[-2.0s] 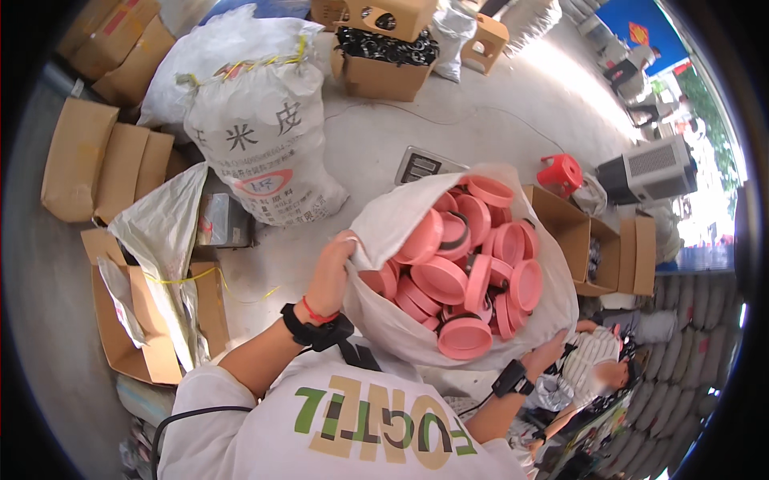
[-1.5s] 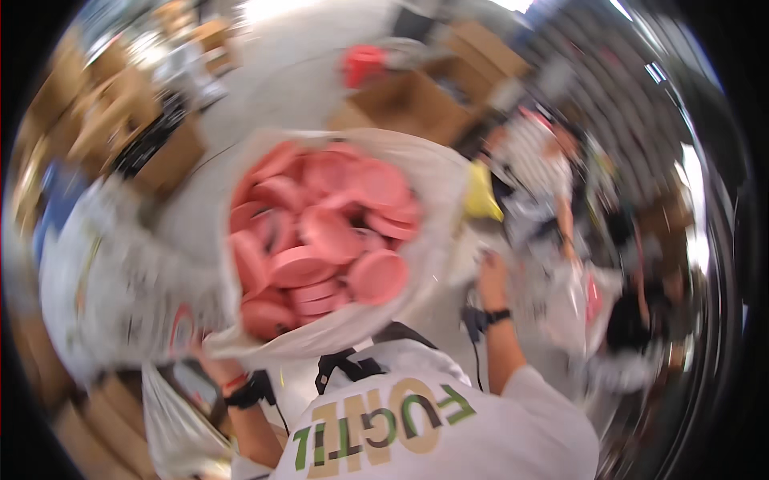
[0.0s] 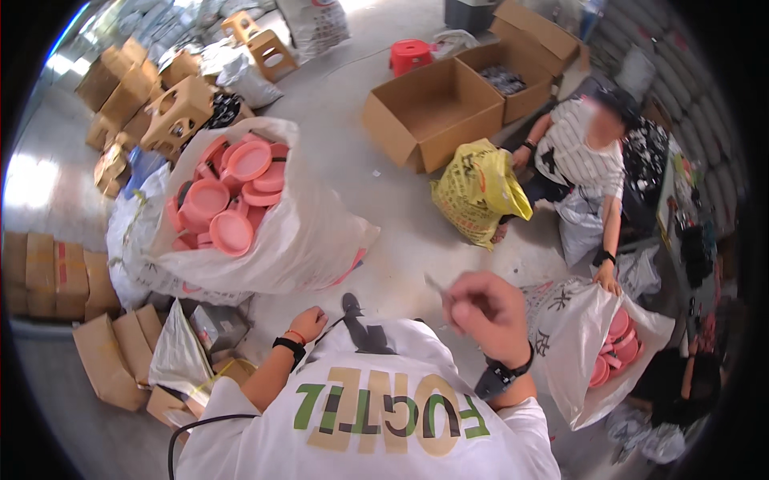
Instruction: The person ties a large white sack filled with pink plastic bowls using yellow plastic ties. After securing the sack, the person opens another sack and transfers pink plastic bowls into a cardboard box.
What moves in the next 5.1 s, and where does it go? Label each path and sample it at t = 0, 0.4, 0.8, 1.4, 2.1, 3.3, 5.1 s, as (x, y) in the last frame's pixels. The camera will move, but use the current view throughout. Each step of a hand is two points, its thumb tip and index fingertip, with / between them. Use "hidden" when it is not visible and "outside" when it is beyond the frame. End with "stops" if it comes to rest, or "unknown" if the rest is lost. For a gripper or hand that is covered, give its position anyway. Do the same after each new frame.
long metal sack needle: (435, 286) (358, 418) (202, 325) (496, 290) stops
pair of pink plastic bowls: hidden hidden (212, 214) (217, 208) (218, 219) (361, 39) hidden
handful of pink bowls with dark handles: hidden hidden hidden (264, 171) (256, 178) (397, 68) hidden
left hand: (327, 317)/(323, 317) (308, 316)/(307, 315) (220, 257)/(200, 236) (232, 225)/(201, 205) (231, 232)/(201, 227) (363, 46)/(361, 43) (217, 211)/(198, 188)
right hand: (455, 307)/(444, 290) (376, 374)/(345, 373) (226, 289)/(202, 284) (275, 177)/(259, 147) (259, 179)/(255, 160) (401, 57)/(403, 56) (238, 184)/(220, 171)

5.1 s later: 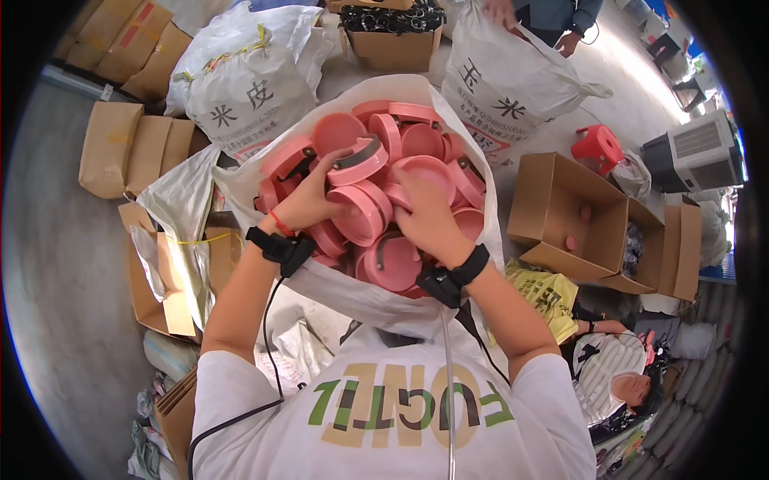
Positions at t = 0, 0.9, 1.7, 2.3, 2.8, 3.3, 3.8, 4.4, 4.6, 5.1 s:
bunch of pink plastic bowls: (382, 186) (646, 221) hidden hidden hidden hidden hidden hidden hidden hidden
bunch of pink plastic bowls: hidden hidden (363, 134) (382, 165) (512, 172) (634, 208) hidden hidden hidden hidden
handful of pink plastic bowls: hidden hidden hidden hidden hidden hidden (435, 148) (413, 168) (408, 184) (437, 166)
handful of pink plastic bowls: hidden hidden hidden hidden hidden hidden hidden (321, 147) (345, 181) (350, 162)
left hand: (354, 213)/(351, 149) (648, 237)/(654, 194) (344, 128)/(314, 147) (360, 175)/(359, 160) (513, 203)/(467, 162) (641, 207)/(620, 194) (414, 176)/(393, 164) (335, 155)/(319, 143) (353, 190)/(344, 188) (360, 190)/(346, 186)
right hand: (404, 205)/(398, 169) (649, 233)/(663, 224) (387, 148)/(402, 114) (426, 164)/(421, 149) (536, 203)/(540, 183) (638, 219)/(640, 213) (553, 177)/(548, 169) (425, 158)/(421, 135) (417, 166)/(411, 148) (457, 152)/(456, 144)

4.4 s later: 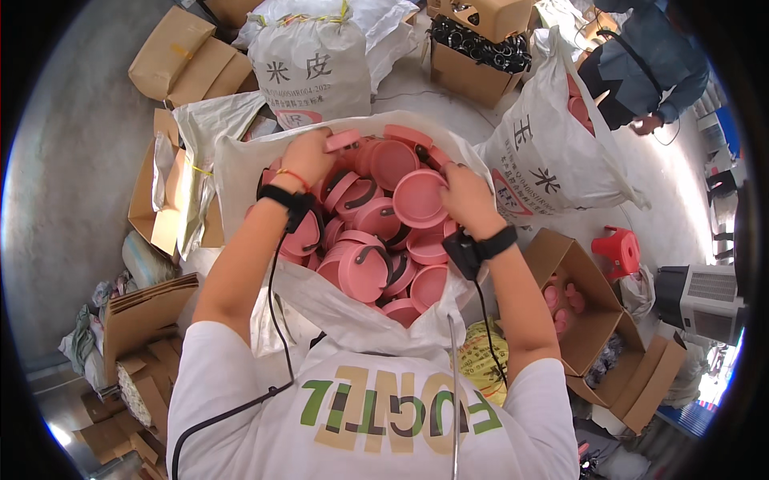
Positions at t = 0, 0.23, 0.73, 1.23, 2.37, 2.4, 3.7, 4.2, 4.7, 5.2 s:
long metal sack needle: (455, 394) (455, 394) (455, 394) (455, 394) hidden hidden (506, 267) (502, 309) (511, 322) (466, 283)
handful of pink plastic bowls: (422, 198) (408, 212) (439, 208) (599, 319) hidden hidden hidden hidden hidden hidden
handful of pink plastic bowls: (342, 142) (350, 183) (367, 166) (363, 163) (325, 161) (324, 160) (265, 125) (617, 257) hidden hidden
left hand: (352, 155)/(344, 136) (352, 195)/(347, 189) (363, 196)/(354, 187) (350, 151)/(331, 169) (325, 165)/(306, 140) (325, 162)/(303, 131) (272, 126)/(268, 101) (628, 257)/(628, 241) (582, 365)/(591, 345) (386, 219)/(381, 162)
right hand: (436, 194)/(443, 171) (422, 199)/(426, 179) (464, 204)/(469, 195) (617, 326)/(613, 322) (507, 293)/(499, 282) (506, 294)/(499, 284) (546, 314)/(537, 309) (547, 354)/(541, 350) (538, 356)/(532, 353) (498, 301)/(491, 297)

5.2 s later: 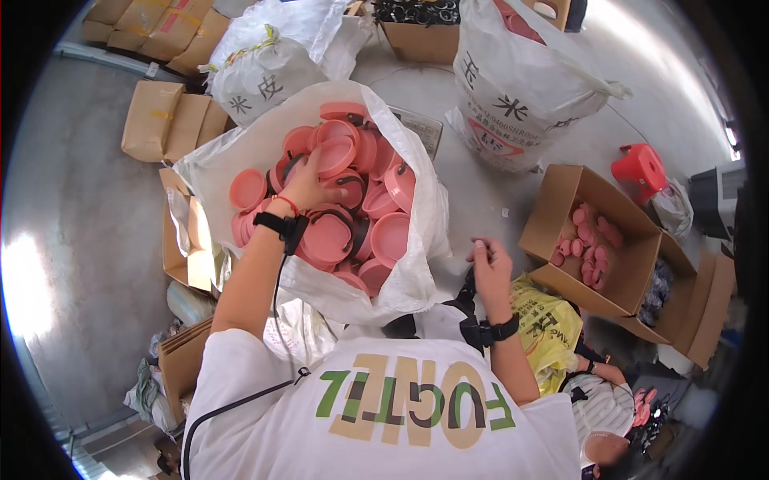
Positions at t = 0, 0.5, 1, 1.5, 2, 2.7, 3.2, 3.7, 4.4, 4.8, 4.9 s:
long metal sack needle: (477, 240) (465, 242) hidden hidden hidden (518, 206) (472, 197) (520, 230) (532, 295) (521, 273) (512, 268)
handful of pink bowls with dark handles: (334, 152) (329, 176) (306, 183) (545, 264) (606, 263) hidden hidden hidden hidden hidden hidden
handful of pink bowls with dark handles: hidden hidden hidden (348, 246) (348, 246) (330, 243) (339, 237) (257, 191) (660, 261) hidden hidden
left hand: (342, 195)/(324, 148) (326, 195)/(326, 167) (337, 235)/(327, 187) (532, 306)/(522, 269) (460, 309)/(460, 285) (332, 252)/(320, 214) (329, 266)/(327, 219) (254, 212)/(253, 177) (597, 95)/(577, 74) (274, 269)/(274, 249) (268, 290)/(271, 275)
right hand: (479, 243)/(474, 241) (472, 258)/(469, 255) (490, 276)/(492, 244) (578, 267)/(564, 249) (626, 279)/(617, 276) (515, 228)/(510, 224) (470, 225)/(466, 218) (522, 260)/(518, 253) (542, 316)/(538, 313) (535, 289)/(531, 287) (526, 284)/(521, 282)

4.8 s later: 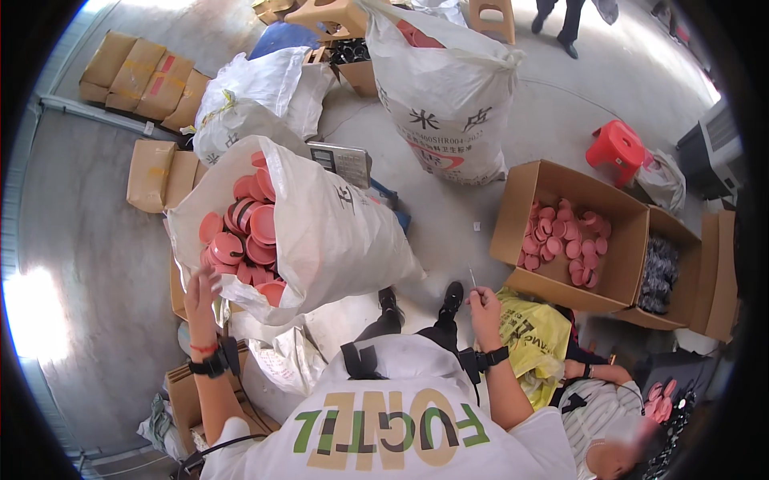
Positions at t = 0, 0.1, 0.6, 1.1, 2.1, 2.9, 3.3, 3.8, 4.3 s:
long metal sack needle: (473, 280) (460, 275) (425, 288) (455, 275) hidden (387, 270) (403, 280) (406, 283) hidden
handful of pink plastic bowls: hidden hidden hidden (272, 223) (281, 233) (266, 241) (292, 235) (289, 221) (274, 271)
left hand: (204, 275)/(211, 265) (209, 295)/(216, 287) (227, 291)/(228, 283) (273, 230)/(260, 199) (271, 221)/(265, 203) (271, 229)/(274, 222) (299, 226)/(314, 183) (283, 221)/(294, 192) (272, 266)/(280, 233)
right hand: (473, 292)/(470, 290) (461, 288)/(458, 286) (422, 297)/(421, 295) (454, 286)/(452, 284) (385, 292)/(385, 289) (384, 290)/(389, 285) (400, 298)/(405, 292) (402, 302)/(408, 297) (285, 304)/(315, 253)

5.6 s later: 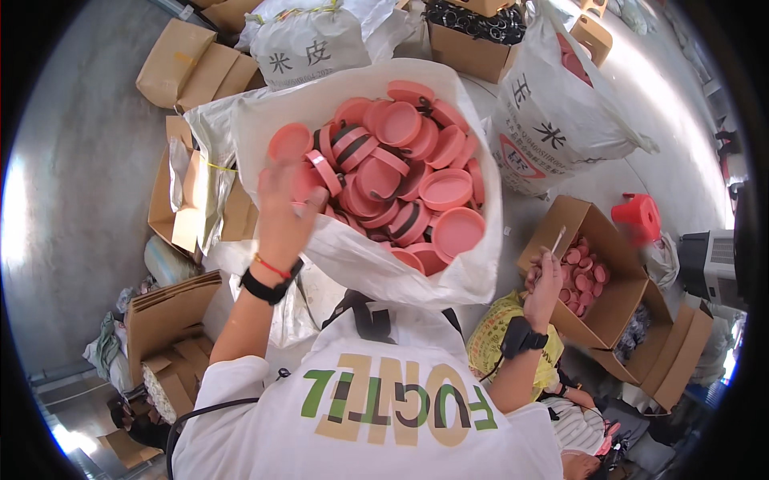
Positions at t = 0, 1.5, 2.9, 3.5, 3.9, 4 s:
open white woven sack of pink bowls: (373, 182) (370, 165) (373, 170) (355, 150) (368, 170) (368, 170)
single pink plastic bowl: hidden (348, 184) (417, 183) (380, 188) (432, 215) (530, 230)
left hand: (319, 193)/(296, 160) (254, 156)/(250, 144) (204, 164)/(209, 153) (239, 134)/(241, 130) (253, 117)/(258, 114) (256, 120)/(265, 110)
right hand: (547, 256)/(543, 248) (340, 190)/(368, 163) (413, 198)/(443, 200) (362, 206)/(398, 212) (444, 248)/(463, 252) (560, 277)/(543, 281)

